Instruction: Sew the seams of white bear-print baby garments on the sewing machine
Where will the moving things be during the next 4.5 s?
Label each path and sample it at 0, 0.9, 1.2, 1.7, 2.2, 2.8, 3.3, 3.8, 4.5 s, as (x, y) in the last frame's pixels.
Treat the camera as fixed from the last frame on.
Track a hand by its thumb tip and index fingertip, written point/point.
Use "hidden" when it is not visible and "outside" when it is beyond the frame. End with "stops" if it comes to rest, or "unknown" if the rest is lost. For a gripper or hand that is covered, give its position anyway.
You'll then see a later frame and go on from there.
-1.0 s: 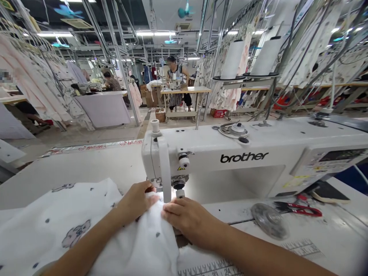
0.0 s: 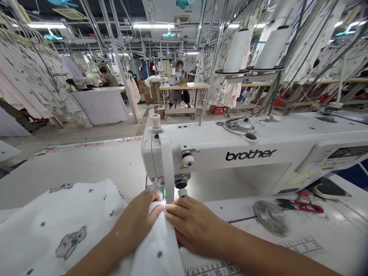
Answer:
white bear-print baby garment: (83, 228) (88, 224) (85, 227) (82, 236) (87, 232) (83, 228) (84, 223) (86, 223) (89, 222)
right hand: (172, 229)/(167, 220) (171, 214)/(170, 210) (174, 217)/(170, 209) (180, 275)/(183, 255) (171, 275)/(177, 274) (173, 252)/(181, 255) outside/(177, 273) outside/(182, 274) (173, 225)/(165, 230)

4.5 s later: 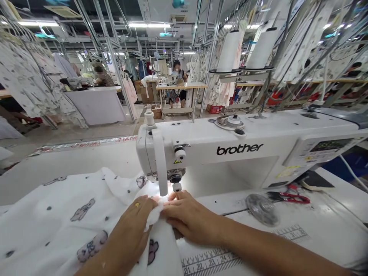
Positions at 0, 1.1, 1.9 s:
white bear-print baby garment: (85, 219) (93, 215) (90, 212)
left hand: (147, 217)/(160, 208) (153, 221)/(165, 212) (146, 216)/(167, 207)
right hand: (169, 220)/(161, 225) (173, 232)/(169, 228) (170, 226)/(175, 223)

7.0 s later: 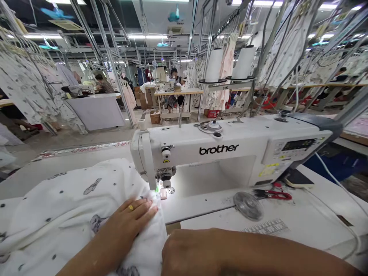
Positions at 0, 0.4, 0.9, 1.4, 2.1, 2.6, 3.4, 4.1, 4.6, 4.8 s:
white bear-print baby garment: (83, 215) (92, 201) (90, 202) (89, 204) (90, 199) (88, 206) (93, 206) (90, 204) (86, 203) (87, 201)
left hand: (132, 218)/(158, 210) (140, 192)/(145, 199) (147, 210)/(162, 200) (146, 207)/(156, 203) (146, 193)/(152, 195) (152, 214)/(152, 215) (150, 211)/(153, 206) (144, 215)/(159, 210) (145, 201)/(157, 199) (147, 201)/(158, 201)
right hand: outside (161, 263)/(167, 264) (159, 248)/(171, 252) (157, 234)/(163, 238) (159, 210)/(164, 217) (162, 203)/(159, 203) (168, 223)/(160, 224) (162, 220)/(155, 207) (163, 208)/(161, 200) (163, 207)/(161, 202)

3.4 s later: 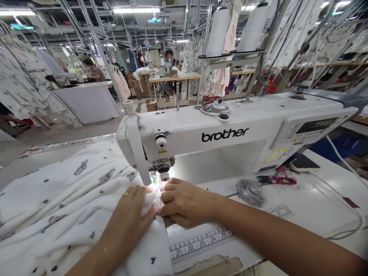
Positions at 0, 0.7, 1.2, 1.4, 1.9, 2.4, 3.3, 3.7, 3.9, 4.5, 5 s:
white bear-print baby garment: (83, 204) (79, 203) (76, 201) (76, 199) (74, 198) (73, 203) (69, 199) (72, 195) (73, 195) (70, 197) (70, 198)
left hand: (149, 204)/(151, 199) (142, 209)/(158, 203) (142, 194)/(155, 192) (144, 195)/(156, 193) (144, 196)/(156, 192) (132, 225)/(151, 213) (143, 201)/(157, 193) (144, 199)/(152, 204) (151, 201)/(154, 208) (151, 201)/(155, 202) (152, 203)/(160, 201)
right hand: (168, 215)/(160, 217) (161, 213)/(154, 200) (162, 200)/(160, 192) (162, 200)/(160, 195) (163, 211)/(163, 206) (167, 239)/(165, 226) (159, 245)/(158, 223) (163, 229)/(155, 224) (164, 233)/(157, 226) (165, 208)/(160, 205) (164, 209)/(163, 206)

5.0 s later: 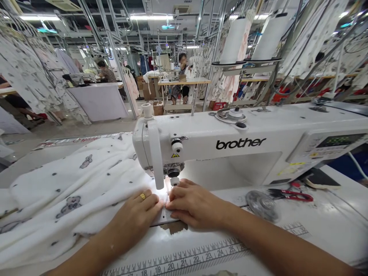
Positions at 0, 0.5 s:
left hand: (159, 207)/(166, 205) (149, 204)/(163, 198)
right hand: (171, 214)/(169, 211) (167, 212)/(165, 200)

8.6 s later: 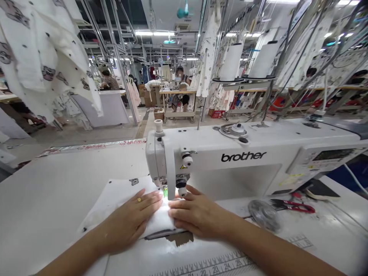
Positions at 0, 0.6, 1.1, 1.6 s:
left hand: (143, 217)/(165, 201) (145, 211)/(165, 200) (143, 213)/(169, 207) (148, 208)/(169, 205)
right hand: (175, 222)/(172, 219) (178, 221)/(169, 209) (181, 220)/(174, 205) (179, 219)/(172, 209)

